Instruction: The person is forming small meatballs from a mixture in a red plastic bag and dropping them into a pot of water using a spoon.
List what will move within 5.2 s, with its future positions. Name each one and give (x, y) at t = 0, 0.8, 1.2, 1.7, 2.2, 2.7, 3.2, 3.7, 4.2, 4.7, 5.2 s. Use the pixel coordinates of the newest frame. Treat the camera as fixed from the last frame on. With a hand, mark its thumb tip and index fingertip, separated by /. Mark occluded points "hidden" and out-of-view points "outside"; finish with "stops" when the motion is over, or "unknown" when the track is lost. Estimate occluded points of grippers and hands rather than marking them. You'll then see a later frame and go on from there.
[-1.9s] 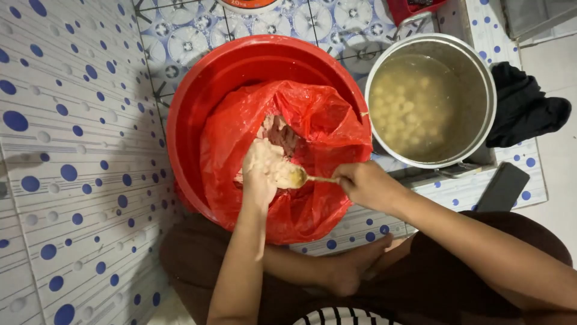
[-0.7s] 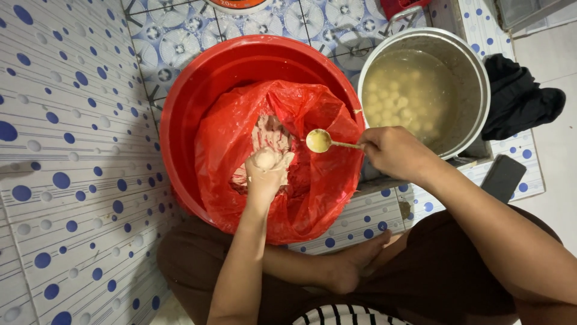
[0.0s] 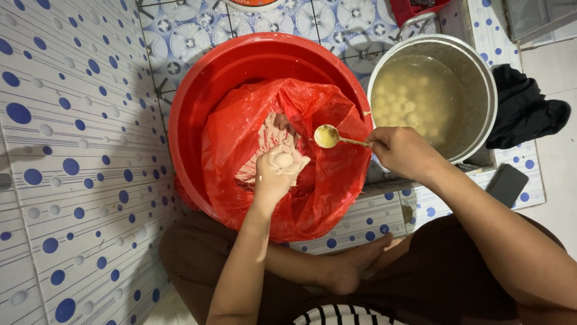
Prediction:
gold spoon: (343, 139) (341, 139) (341, 138) (321, 128) (303, 152) (301, 159) (371, 105) (435, 95) (433, 101) (412, 112) (410, 98)
small pale meatball: hidden hidden (282, 154) (282, 158) (277, 161) (282, 160) (354, 98) (420, 88) hidden hidden hidden
left hand: (307, 163)/(300, 159) (314, 162)/(304, 148) (305, 157)/(296, 161) (310, 162)/(295, 155) (310, 159)/(300, 161) (294, 164)/(288, 162) (296, 154)/(291, 157) (296, 156)/(290, 162) stops
right hand: (371, 146)/(365, 144) (373, 145)/(365, 142) (371, 144)/(363, 142) (362, 157)/(353, 145) (347, 175)/(335, 165) (334, 179)/(326, 174) (402, 130)/(397, 138) (449, 111)/(447, 107) (451, 115)/(448, 113) (428, 124)/(424, 124) (433, 115)/(428, 111)

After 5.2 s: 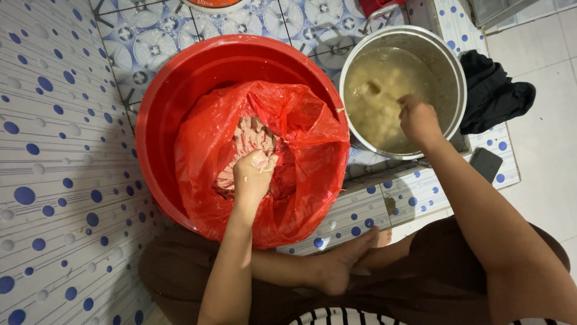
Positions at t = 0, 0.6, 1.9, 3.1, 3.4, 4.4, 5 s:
gold spoon: (383, 92) (388, 96) (291, 199) outside (476, 190) (394, 198) (336, 130)
handful of meat paste: (260, 162) (259, 163) (261, 183) (249, 187) (248, 185) (256, 177) (282, 173)
left hand: (272, 158)/(266, 167) (272, 158)/(266, 167) (261, 175)/(274, 176) (263, 178)/(255, 175) (264, 178)/(254, 183) (280, 172)/(270, 175) (302, 164)/(300, 172)
right hand: (407, 107)/(402, 103) (414, 111)/(409, 105) (319, 216)/(310, 210) outside (564, 245)/(557, 246) (431, 229)/(420, 219) (376, 157)/(362, 147)

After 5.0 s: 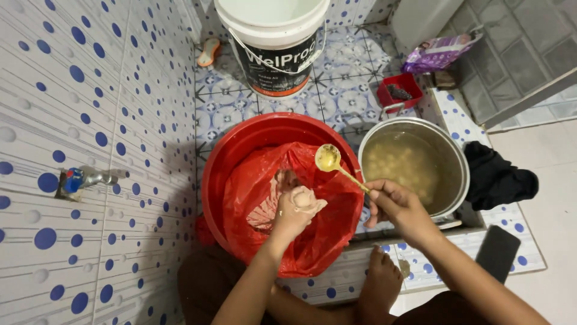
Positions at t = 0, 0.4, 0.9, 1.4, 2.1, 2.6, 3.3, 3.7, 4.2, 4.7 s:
gold spoon: (343, 172) (339, 184) (341, 191) (340, 196) (331, 201) (330, 211) (419, 171) (405, 177) (409, 183) (417, 189)
handful of meat paste: (302, 200) (303, 205) (307, 213) (310, 210) (310, 212) (297, 210) (288, 217) (293, 218) (283, 193) (282, 187)
left hand: (318, 196)/(316, 202) (318, 201)/(315, 202) (329, 208)/(317, 205) (335, 212)/(328, 194) (332, 208)/(326, 202) (314, 210)/(313, 207) (302, 217)/(297, 215) (306, 224)/(298, 217) (285, 203)/(286, 179) (280, 192)/(288, 174)
right hand: (372, 193)/(363, 187) (368, 208)/(358, 200) (376, 217)/(367, 205) (374, 220)/(367, 208) (364, 226)/(356, 211) (358, 223)/(351, 223) (430, 187)/(427, 181) (419, 195)/(417, 191) (426, 203)/(422, 199) (436, 209)/(431, 205)

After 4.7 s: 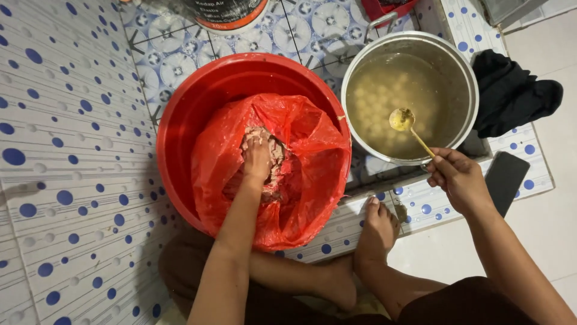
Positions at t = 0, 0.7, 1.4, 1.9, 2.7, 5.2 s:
gold spoon: (414, 134) (401, 136) (399, 138) (395, 140) (403, 136) (394, 140)
handful of meat paste: (259, 147) (254, 144) (260, 151) (262, 161) (261, 168) (253, 168)
left hand: (257, 154)/(263, 131) (264, 158)/(261, 142) (275, 169)/(262, 153) (262, 154)/(266, 158) (274, 166)/(258, 159) (278, 166)/(266, 165)
right hand: (436, 157)/(430, 152) (425, 160)/(416, 156) (422, 162)/(414, 157) (419, 166)/(410, 159) (422, 163)/(416, 154) (414, 164)/(406, 159)

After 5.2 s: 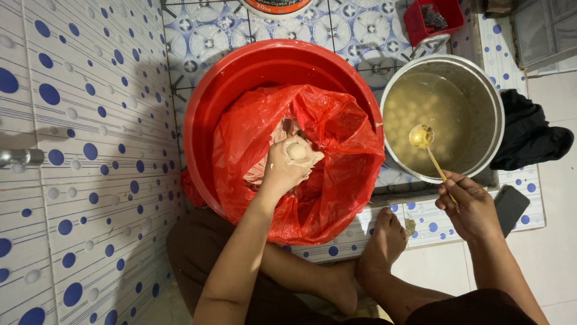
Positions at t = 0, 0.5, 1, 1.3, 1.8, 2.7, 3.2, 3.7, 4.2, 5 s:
gold spoon: (431, 154) (452, 125) (337, 145) (326, 146) (329, 159) (432, 118) (431, 124) (423, 127) (444, 127) (447, 124)
handful of meat paste: (297, 156) (298, 151) (306, 158) (302, 159) (297, 159) (285, 153) (276, 159) (296, 162) stops
small pale meatball: (297, 151) (300, 151) (304, 151) (298, 149) (310, 153) (409, 119) hidden hidden hidden hidden
left hand: (322, 159)/(311, 156) (315, 157)/(312, 153) (327, 159)/(317, 152) (321, 155)/(318, 154) (311, 154)/(309, 155) (295, 166)/(291, 145) (281, 169)/(279, 155) (305, 156)/(300, 148) (310, 153)/(302, 145) (319, 154)/(317, 151)
right hand: (447, 181)/(439, 175) (456, 167)/(456, 154) (369, 178)/(360, 162) (361, 180)/(351, 165) (355, 182)/(345, 176) (442, 140)/(438, 131) (446, 146)/(440, 140) (437, 151)/(432, 146) (458, 154)/(453, 148) (458, 153)/(451, 144)

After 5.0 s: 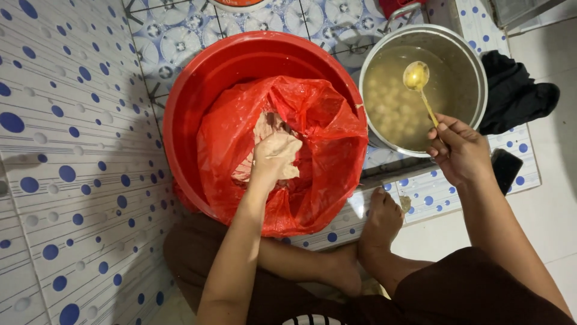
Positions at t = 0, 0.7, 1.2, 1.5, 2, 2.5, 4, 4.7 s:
gold spoon: (425, 97) (409, 102) (347, 128) (337, 129) (316, 143) (313, 151) (421, 93) (320, 176)
handful of meat paste: (279, 153) (281, 157) (286, 162) (282, 157) (292, 163) (291, 167) (289, 163) (284, 162)
left hand: (300, 145)/(297, 142) (291, 148)/(294, 159) (307, 159)/(296, 155) (294, 140)/(291, 148) (311, 160)/(301, 151) (310, 159)/(300, 150) (305, 156)/(293, 157) (279, 146)/(282, 147)
right hand: (439, 126)/(432, 118) (426, 132)/(419, 123) (380, 156)/(371, 142) (372, 160)/(361, 146) (351, 169)/(339, 154) (346, 179)/(335, 165) (441, 116)/(435, 109) (348, 187)/(337, 187)

